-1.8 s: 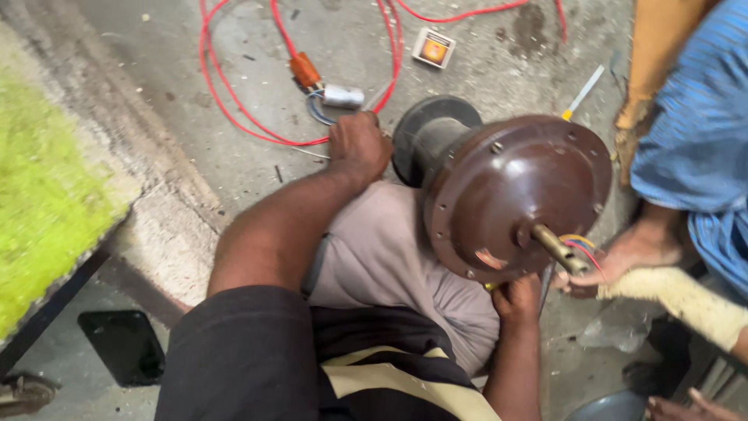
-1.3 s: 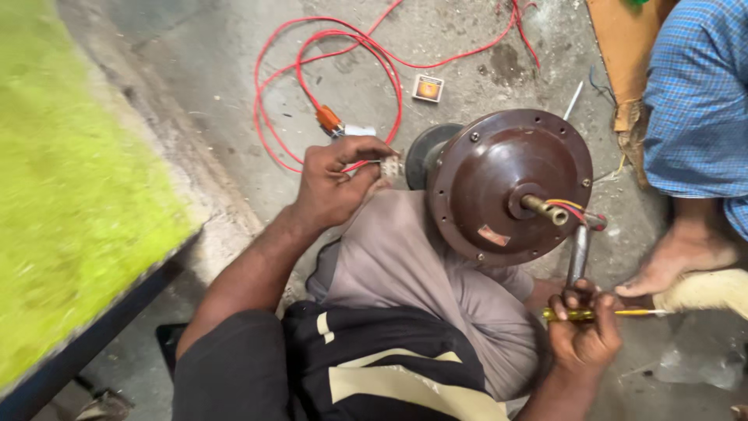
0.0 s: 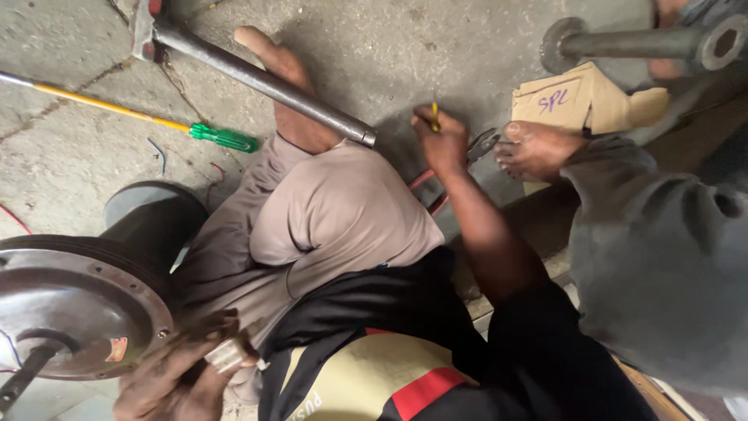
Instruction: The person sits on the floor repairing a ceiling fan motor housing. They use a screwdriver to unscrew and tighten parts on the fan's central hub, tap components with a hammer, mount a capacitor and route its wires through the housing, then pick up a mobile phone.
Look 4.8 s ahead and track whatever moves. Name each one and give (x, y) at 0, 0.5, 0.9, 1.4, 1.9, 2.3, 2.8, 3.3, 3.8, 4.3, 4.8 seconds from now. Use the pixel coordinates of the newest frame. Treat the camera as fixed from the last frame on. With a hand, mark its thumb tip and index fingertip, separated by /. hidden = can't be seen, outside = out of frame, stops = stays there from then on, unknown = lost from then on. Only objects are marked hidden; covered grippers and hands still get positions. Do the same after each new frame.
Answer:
white terminal block with metal bracket: (230, 354) (244, 297) (269, 237) (270, 216) (277, 216) (260, 212) (262, 222) (265, 224) (275, 214) (237, 204) (227, 200)
small yellow tester screwdriver: (435, 116) (392, 129) (335, 147) (280, 175) (280, 169) (273, 133) (266, 186) (276, 203) (291, 195) hidden hidden
left hand: (238, 349)/(216, 336) (238, 304)/(228, 291) (268, 238)/(252, 236) (267, 216)/(253, 207) (270, 221)/(255, 211) (262, 217)/(245, 208) (264, 222)/(251, 214) (269, 220)/(257, 207) (277, 212)/(266, 204) (243, 212)/(224, 195) (233, 203)/(216, 180)
right hand: (407, 101)/(411, 91) (415, 51)/(411, 50) (320, 173)/(307, 160) (282, 216)/(269, 208) (294, 217)/(266, 196) (292, 157)/(239, 101) (256, 215)/(246, 205) (261, 226)/(248, 216) (282, 226)/(259, 211) (258, 220)/(221, 199) (246, 213)/(213, 202)

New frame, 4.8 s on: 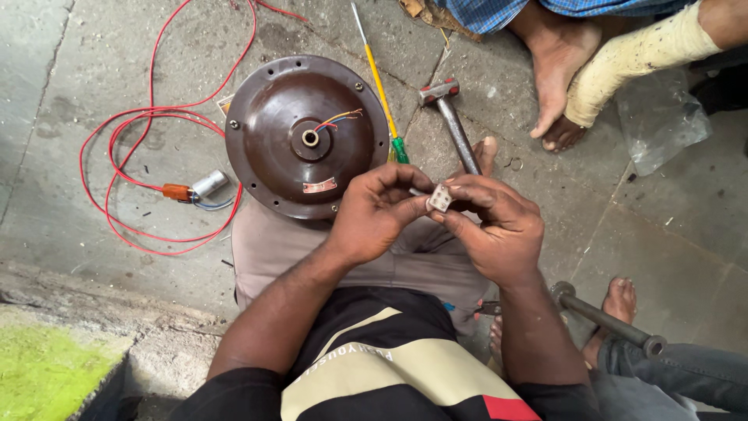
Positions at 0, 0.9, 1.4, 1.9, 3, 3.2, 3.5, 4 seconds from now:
white terminal block with metal bracket: (439, 199) (453, 170) (453, 161) (415, 120) (405, 131) stops
small yellow tester screwdriver: hidden hidden hidden hidden (497, 94) (493, 97) (489, 100) (464, 120)
left hand: (430, 202)/(435, 185) (436, 170)/(452, 155) (450, 182)/(457, 142) (419, 138)/(420, 92) (410, 145)/(410, 116) stops
right hand: (443, 213)/(453, 194) (463, 191)/(472, 161) (470, 173)/(473, 156) (414, 125)/(415, 123) (479, 115)/(546, 59) (474, 119)/(531, 68) (471, 122)/(524, 79) (472, 129)/(500, 89)

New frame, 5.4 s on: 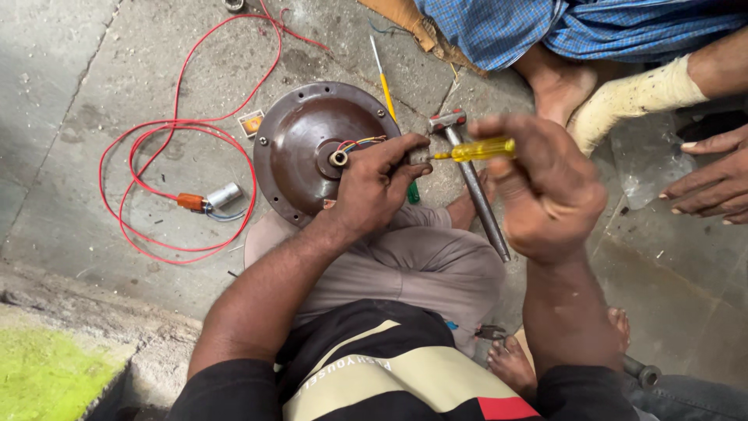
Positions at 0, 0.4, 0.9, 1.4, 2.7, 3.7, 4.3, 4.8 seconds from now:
white terminal block with metal bracket: (418, 156) (416, 157) (417, 157) (414, 155) (380, 192) (348, 159) (354, 160) (346, 157)
small yellow tester screwdriver: (473, 151) (480, 151) (468, 152) (464, 150) (424, 216) (397, 181) (409, 172) (486, 179)
left hand: (419, 167)/(424, 142) (417, 167)/(421, 143) (418, 167)/(423, 142) (416, 166)/(422, 141) (385, 205)/(376, 171) (333, 167)/(329, 135) (341, 172)/(334, 144) (344, 174)/(328, 147)
right hand: (490, 156)/(511, 118) (469, 163)/(500, 127) (474, 161)/(499, 131) (468, 167)/(491, 138) (405, 214)/(402, 196) (367, 182)/(374, 163) (382, 170)/(389, 140) (509, 176)/(500, 166)

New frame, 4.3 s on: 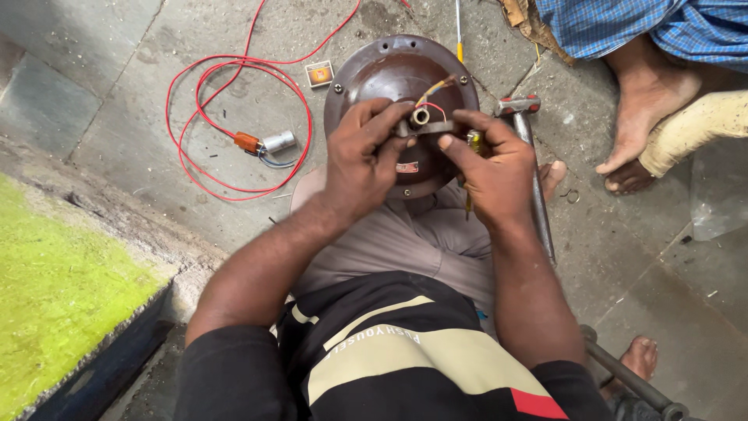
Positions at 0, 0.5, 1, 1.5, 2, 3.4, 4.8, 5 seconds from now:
white terminal block with metal bracket: (421, 129) (412, 123) (406, 119) (407, 121) (415, 123) (407, 128) (400, 122) (402, 122)
small yellow tester screwdriver: (473, 152) (551, 175) (437, 162) (434, 158) (434, 159) (433, 175) (431, 183) (431, 168)
left hand: (405, 138)/(408, 106) (408, 140)/(400, 109) (405, 140)/(396, 106) (403, 140)/(396, 107) (405, 140)/(399, 109) (401, 147)/(395, 117) stops
right hand: (446, 144)/(459, 115) (579, 176)/(570, 163) (445, 187)/(450, 168) (445, 179)/(445, 162) (448, 177)/(442, 167) (442, 179)/(432, 171) (431, 179)/(417, 171) (433, 177)/(433, 161)

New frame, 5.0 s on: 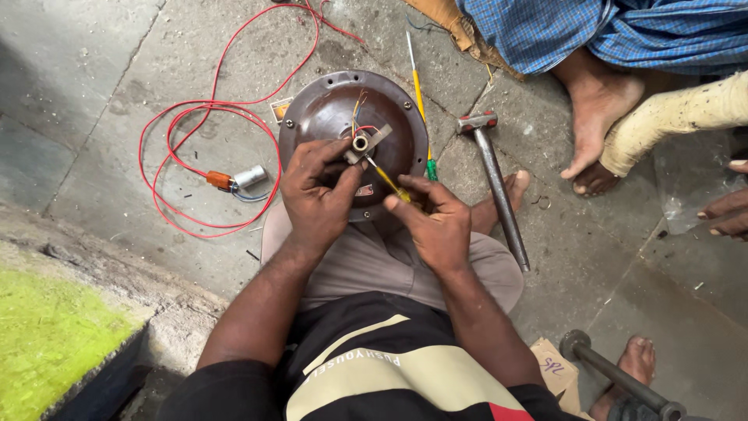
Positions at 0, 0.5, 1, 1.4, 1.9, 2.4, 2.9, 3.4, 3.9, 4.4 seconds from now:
white terminal block with metal bracket: (365, 147) (365, 145) (365, 140) (374, 144) (384, 135) (384, 157) (379, 143) (376, 134) (372, 136) (380, 145)
small yellow tester screwdriver: (395, 188) (383, 178) (388, 179) (390, 176) (448, 203) (425, 172) (407, 153) (402, 149) stops
silver cylindrical capacitor with wires: (249, 177) (249, 177) (249, 177) (249, 177) (251, 173) (253, 171) (231, 130) (312, 112) (311, 162) (322, 120)
left hand: (356, 167)/(348, 141) (366, 155)/(358, 121) (365, 151)/(356, 113) (364, 157)/(357, 119) (269, 144)/(261, 117) (262, 171)/(245, 152) (240, 142)/(239, 120) (350, 121)/(337, 117) (353, 173)/(344, 163) (352, 127)/(335, 119)
right hand: (397, 197)/(397, 182) (388, 199)/(398, 185) (397, 193)/(395, 182) (402, 192)/(402, 185) (433, 213)/(436, 195) (377, 187)/(411, 142) (370, 170)/(384, 125) (374, 165)/(377, 133) (370, 163)/(374, 127) (361, 165)/(373, 123)

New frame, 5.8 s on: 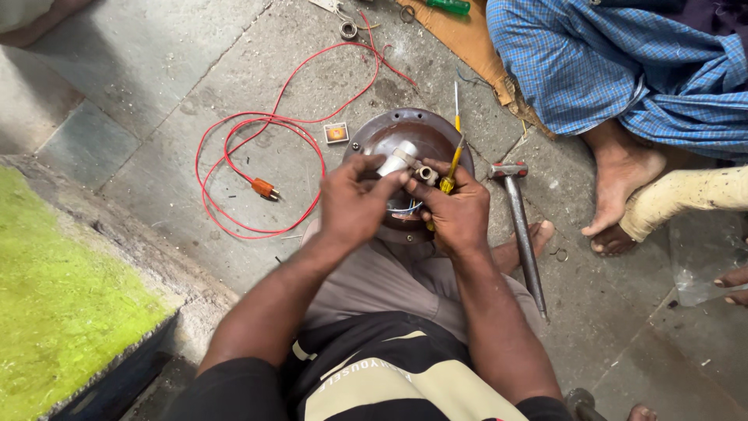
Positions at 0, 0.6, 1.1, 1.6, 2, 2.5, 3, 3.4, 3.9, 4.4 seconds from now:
small yellow tester screwdriver: (449, 179) (454, 187) (456, 200) (458, 197) (462, 194) (462, 229) (431, 211) (434, 213) (421, 202) (459, 221)
left hand: (397, 171)/(385, 158) (377, 206)/(374, 193) (365, 212)/(369, 201) (400, 212)/(405, 197) (388, 194)/(392, 179) (360, 191)/(366, 177) (354, 188)/(365, 180) (355, 190)/(371, 188) (373, 202)/(383, 201) (412, 208)/(416, 197)
right hand: (413, 183)/(422, 164) (422, 192)/(430, 171) (428, 210)/(431, 189) (430, 190)/(433, 184) (431, 186)/(441, 179) (447, 202)/(438, 203) (401, 199)/(399, 204) (409, 196)/(401, 202) (397, 186)/(397, 198) (431, 209)/(433, 201)

